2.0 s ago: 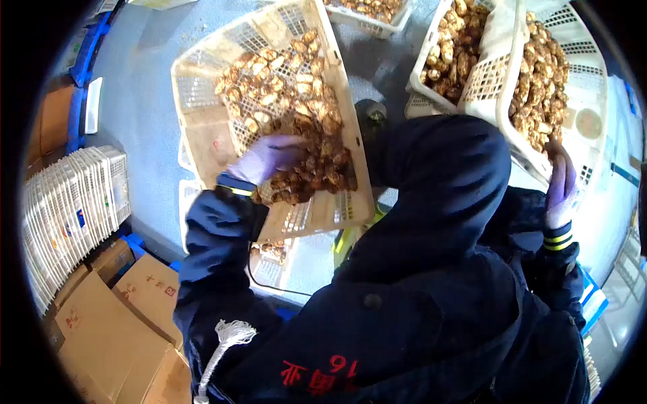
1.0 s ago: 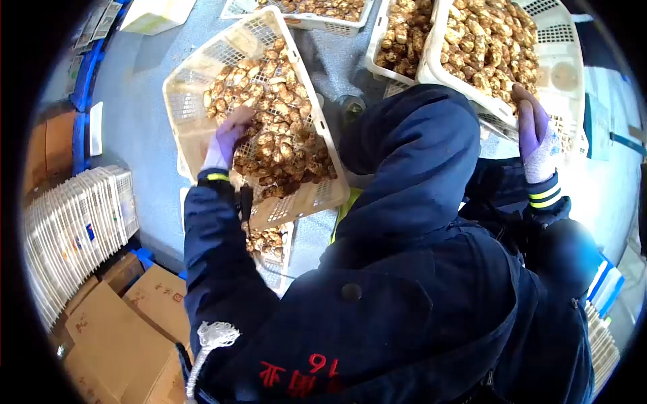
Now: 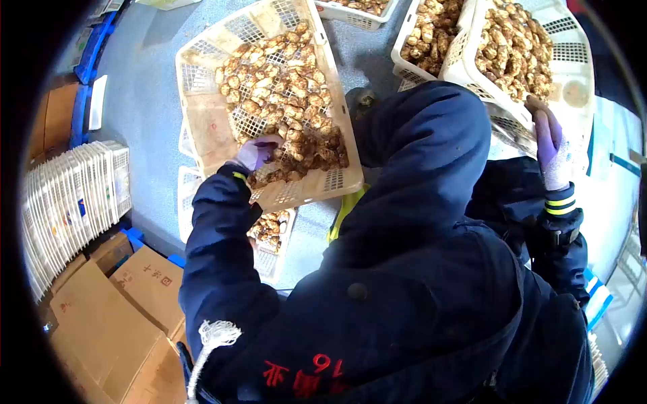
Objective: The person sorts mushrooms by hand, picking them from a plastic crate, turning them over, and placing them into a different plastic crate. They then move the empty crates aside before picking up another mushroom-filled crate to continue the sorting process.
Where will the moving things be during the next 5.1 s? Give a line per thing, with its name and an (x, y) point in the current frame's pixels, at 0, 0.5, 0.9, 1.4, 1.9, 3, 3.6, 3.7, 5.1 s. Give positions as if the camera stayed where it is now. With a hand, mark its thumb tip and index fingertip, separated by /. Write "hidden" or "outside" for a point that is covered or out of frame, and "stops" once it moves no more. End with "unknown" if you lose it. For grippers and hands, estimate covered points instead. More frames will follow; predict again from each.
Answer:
left hand: (270, 150)/(279, 142) (324, 131)/(323, 122) (308, 133)/(310, 125) (306, 116)/(295, 101) (307, 105)/(299, 101) (307, 123)/(303, 108) (263, 94)/(279, 86) (273, 95)/(278, 80) (250, 131)/(255, 113)

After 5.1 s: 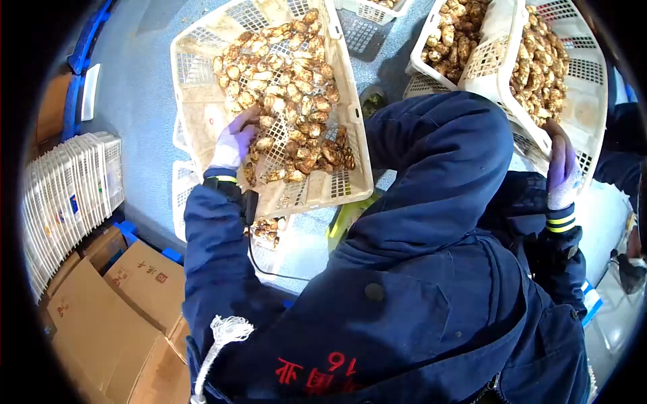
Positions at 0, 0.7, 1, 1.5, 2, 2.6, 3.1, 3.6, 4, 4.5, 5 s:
left hand: (252, 129)/(258, 108) (295, 172)/(303, 170) (249, 140)/(259, 127) (277, 120)/(284, 97) (268, 114)/(271, 93) (271, 130)/(282, 116) (232, 142)/(239, 128) (190, 197)/(183, 183) (301, 170)/(311, 157) (289, 144)/(285, 127) (220, 183)/(201, 168)

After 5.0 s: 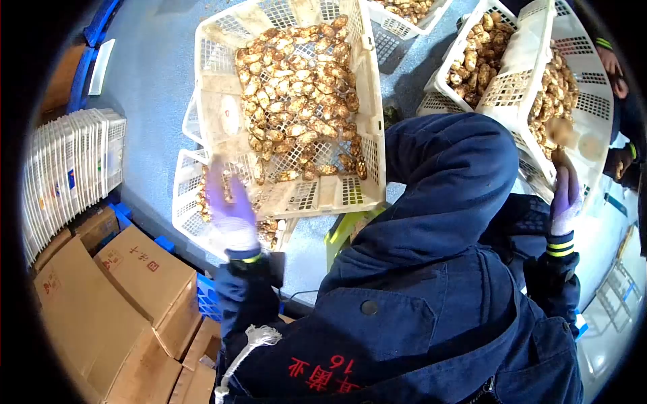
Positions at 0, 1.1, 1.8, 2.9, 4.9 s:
cream plastic crate of mushrooms: (291, 103) (291, 99) (295, 80) (333, 43) (334, 33)
white perforated plastic crate: hidden hidden (188, 199) (188, 199) (263, 155)
left hand: (235, 178)/(216, 160) (224, 108)/(194, 99) (219, 154)/(217, 150) (294, 103)/(297, 104) (319, 225)/(324, 222)
right hand: (564, 171)/(561, 154) (554, 195)/(553, 168) (569, 216)/(576, 193) (589, 137)/(597, 85) (542, 213)/(549, 171)

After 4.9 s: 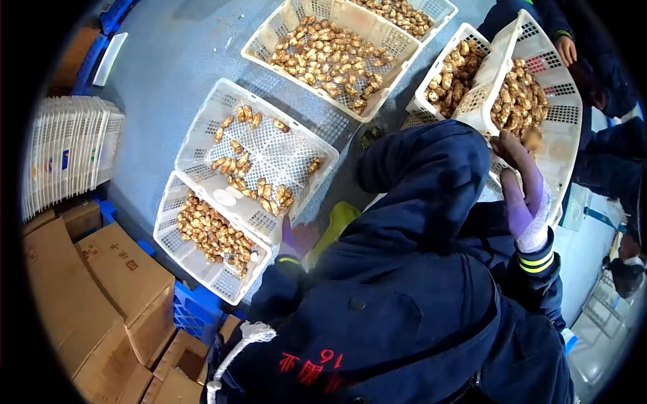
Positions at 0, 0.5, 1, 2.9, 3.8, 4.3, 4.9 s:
white perforated plastic crate: (257, 160) (244, 154) (205, 148) (327, 0) (257, 144) (264, 95) (197, 94)
left hand: (304, 232)/(309, 230) (259, 193)/(270, 196) (165, 235)/(175, 239) (360, 26)/outside (157, 249)/(200, 231) (211, 224)/(224, 206) (291, 112)/(295, 121)
right hand: (509, 175)/(508, 140) (475, 177)/(466, 131) (326, 233)/(275, 183) outside (272, 274)/(257, 249) (277, 266)/(247, 261) (550, 247)/(557, 236)

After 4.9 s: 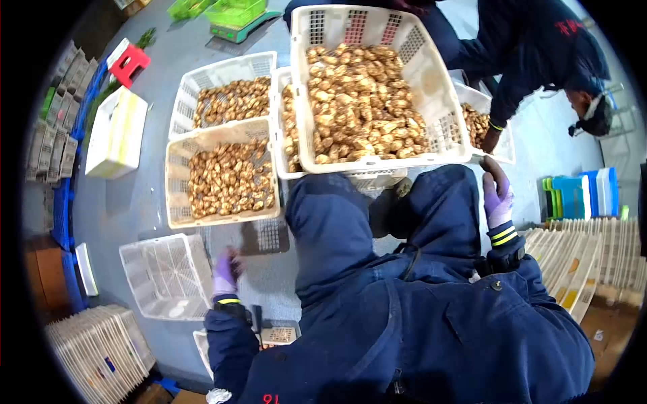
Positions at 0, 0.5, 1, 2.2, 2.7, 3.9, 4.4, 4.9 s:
left hand: (223, 253)/(231, 256) (288, 256)/(289, 260) (286, 219)/(285, 226) (237, 136)/(230, 119) (242, 139)/(235, 128) (355, 117)/(346, 102) (411, 82)/(412, 83) (401, 128)/(392, 118)
right hand: (483, 178)/(483, 162) (415, 217)/(414, 213) (394, 220)/(394, 215) (452, 122)/(463, 108) (450, 123)/(463, 110) (496, 165)/(497, 149) stops

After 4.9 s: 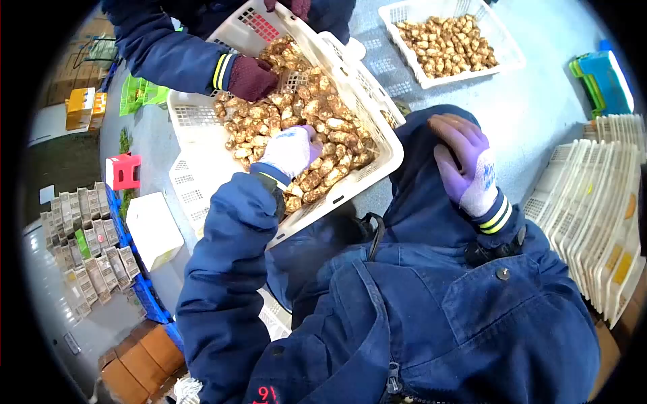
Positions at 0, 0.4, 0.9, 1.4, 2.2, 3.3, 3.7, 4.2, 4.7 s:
plump brown-and-cream mushroom: hidden hidden hidden hidden hidden hidden (280, 104) (256, 144) (245, 201)
left hand: (319, 146)/(308, 136) (259, 134)/(278, 106) (344, 130)/(334, 122) (283, 126)/(300, 120) (292, 100)/(283, 86) (299, 106)/(288, 92) (272, 111)/(285, 92) (232, 146)/(249, 119) (252, 207)/(223, 165)
right hand: (444, 150)/(436, 123) (439, 152)/(429, 121) (435, 144)/(424, 119) (435, 144)/(424, 120) (433, 142)/(421, 117) (435, 142)/(424, 117) (433, 142)/(421, 118) (426, 147)/(415, 126) (402, 152)/(391, 122)

